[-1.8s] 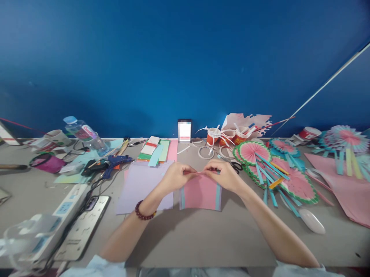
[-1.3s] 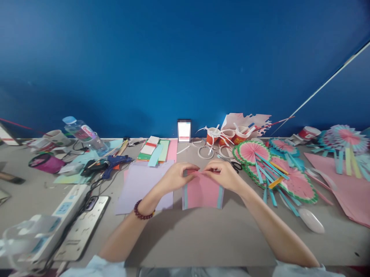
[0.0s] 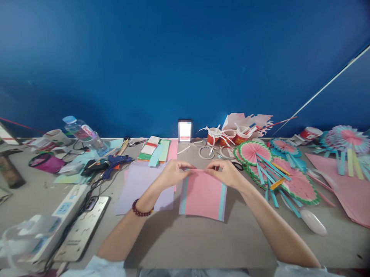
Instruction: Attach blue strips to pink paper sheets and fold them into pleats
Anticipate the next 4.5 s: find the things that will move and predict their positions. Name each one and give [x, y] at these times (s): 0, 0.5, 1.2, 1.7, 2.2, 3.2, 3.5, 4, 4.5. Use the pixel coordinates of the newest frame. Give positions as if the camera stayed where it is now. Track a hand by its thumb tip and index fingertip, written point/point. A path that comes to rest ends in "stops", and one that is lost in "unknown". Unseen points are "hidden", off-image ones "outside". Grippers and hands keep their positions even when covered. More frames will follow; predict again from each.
pink paper sheet with blue edge strips: [203, 195] [203, 195] [204, 195] [204, 198] [200, 191] [197, 185] stops
left hand: [197, 172]/[197, 171] [194, 170]/[196, 171] [198, 170]/[201, 166] [197, 171]/[202, 167] [196, 167]/[197, 163] [186, 160]/[187, 158] [186, 161]/[187, 159] [186, 162]/[186, 161] [191, 165]/[191, 165]
right hand: [206, 170]/[206, 173] [206, 169]/[206, 173] [205, 171]/[204, 174] [203, 174]/[205, 177] [204, 173]/[201, 171] [211, 165]/[207, 164] [211, 164]/[207, 165] [210, 164]/[207, 168] [208, 165]/[204, 162]

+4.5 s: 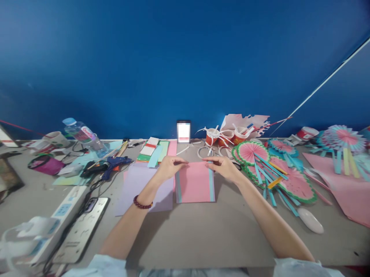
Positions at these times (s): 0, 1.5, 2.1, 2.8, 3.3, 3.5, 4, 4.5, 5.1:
pink paper sheet with blue edge strips: [195, 182] [196, 158] [190, 159] stops
left hand: [189, 165]/[189, 164] [186, 164]/[190, 163] [188, 173]/[189, 175] [191, 181]/[193, 174] [193, 185]/[194, 173] stops
right hand: [206, 165]/[202, 161] [210, 163]/[205, 161] [202, 172]/[198, 170] [199, 180]/[193, 172] [198, 182]/[192, 173] stops

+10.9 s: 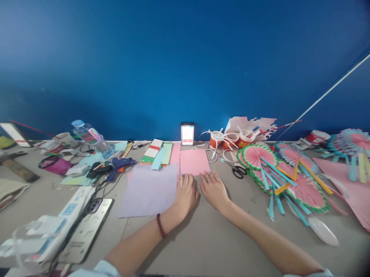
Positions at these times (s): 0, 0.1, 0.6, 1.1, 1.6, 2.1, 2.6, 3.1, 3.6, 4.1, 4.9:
pink paper sheet with blue edge strips: [194, 162] [194, 162] [194, 162] [194, 162] [194, 162] [194, 162] [194, 161] [196, 163] [195, 164] [205, 189] [203, 187]
left hand: [195, 190]/[195, 178] [195, 189]/[195, 178] [195, 190]/[196, 179] [194, 189]/[194, 177] [185, 175]/[190, 175] [185, 175]/[189, 175] [185, 172]/[188, 172] [190, 175]/[190, 172] [187, 171]/[188, 173] [188, 166]/[187, 174] [195, 170]/[195, 165]
right hand: [201, 183]/[200, 174] [201, 183]/[201, 174] [201, 183]/[201, 174] [202, 183]/[201, 174] [203, 181]/[200, 174] [210, 176]/[204, 174] [209, 174]/[204, 173] [209, 172]/[207, 172] [213, 169]/[209, 170] [218, 168]/[215, 169] [217, 165]/[214, 166]

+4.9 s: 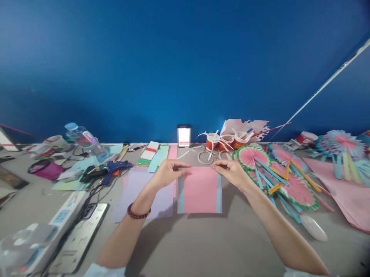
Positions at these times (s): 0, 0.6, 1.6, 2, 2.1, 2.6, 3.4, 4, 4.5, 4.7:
pink paper sheet with blue edge strips: [200, 189] [199, 189] [195, 183] [199, 188] [199, 185] [196, 181] [195, 189] [191, 169] [199, 144] [199, 147]
left hand: [192, 172]/[192, 167] [189, 170]/[189, 166] [184, 165]/[186, 161] [184, 166]/[187, 163] [184, 167]/[187, 163] [182, 161]/[184, 159] [184, 170]/[184, 171] [195, 165]/[197, 170] [182, 162]/[186, 162] [179, 163]/[185, 159]
right hand: [213, 167]/[210, 168] [211, 166]/[210, 167] [211, 165]/[209, 164] [211, 163]/[209, 161] [211, 163]/[209, 161] [209, 162]/[208, 159] [208, 169]/[203, 170] [202, 169]/[195, 163] [211, 164]/[204, 154] [215, 160]/[208, 150]

